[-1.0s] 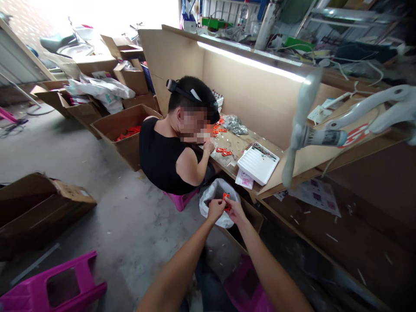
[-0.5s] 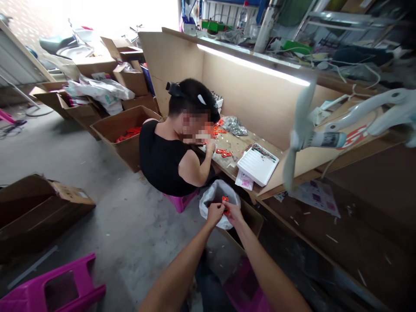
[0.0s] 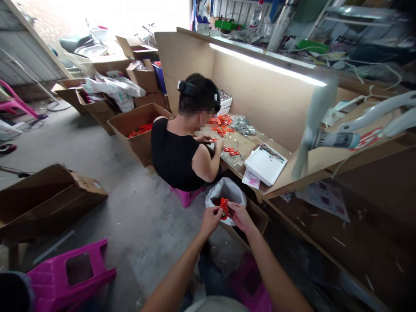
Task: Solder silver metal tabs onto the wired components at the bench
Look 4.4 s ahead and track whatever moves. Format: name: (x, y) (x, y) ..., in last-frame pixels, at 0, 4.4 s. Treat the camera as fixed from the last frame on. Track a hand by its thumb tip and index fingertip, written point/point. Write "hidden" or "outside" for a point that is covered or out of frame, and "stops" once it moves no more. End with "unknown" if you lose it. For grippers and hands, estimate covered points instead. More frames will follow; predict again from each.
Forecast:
left hand: (223, 209)/(227, 214) outside
right hand: (227, 201)/(225, 203) outside

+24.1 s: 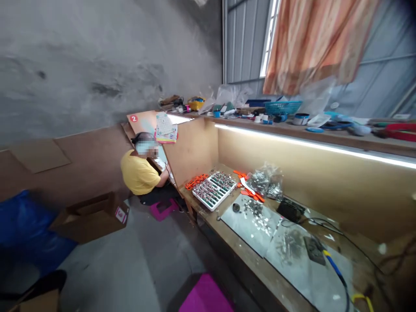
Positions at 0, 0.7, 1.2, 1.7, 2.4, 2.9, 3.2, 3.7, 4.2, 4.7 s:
small component with green and yellow wires: hidden hidden (219, 225) (221, 245) (222, 252) (228, 238) (233, 231) (249, 236) (250, 223) (234, 196)

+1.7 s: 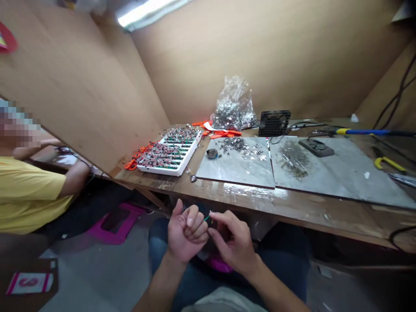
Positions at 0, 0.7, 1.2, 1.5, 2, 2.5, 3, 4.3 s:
small component with green and yellow wires: (208, 219) (214, 231) (215, 199) (219, 184) (246, 174) (239, 156) (200, 136) (210, 142)
left hand: (185, 200)/(186, 228) (218, 242)/(229, 223) (220, 204)/(222, 201) (221, 184)/(222, 188) (252, 171)/(252, 176) (242, 154)/(241, 162) (203, 133)/(205, 137) (213, 143)/(214, 145)
right hand: (212, 232)/(210, 218) (218, 231)/(213, 229) (220, 198)/(222, 198) (222, 182)/(222, 185) (253, 175)/(251, 178) (240, 155)/(243, 161) (228, 158)/(229, 159) (273, 157)/(277, 149)

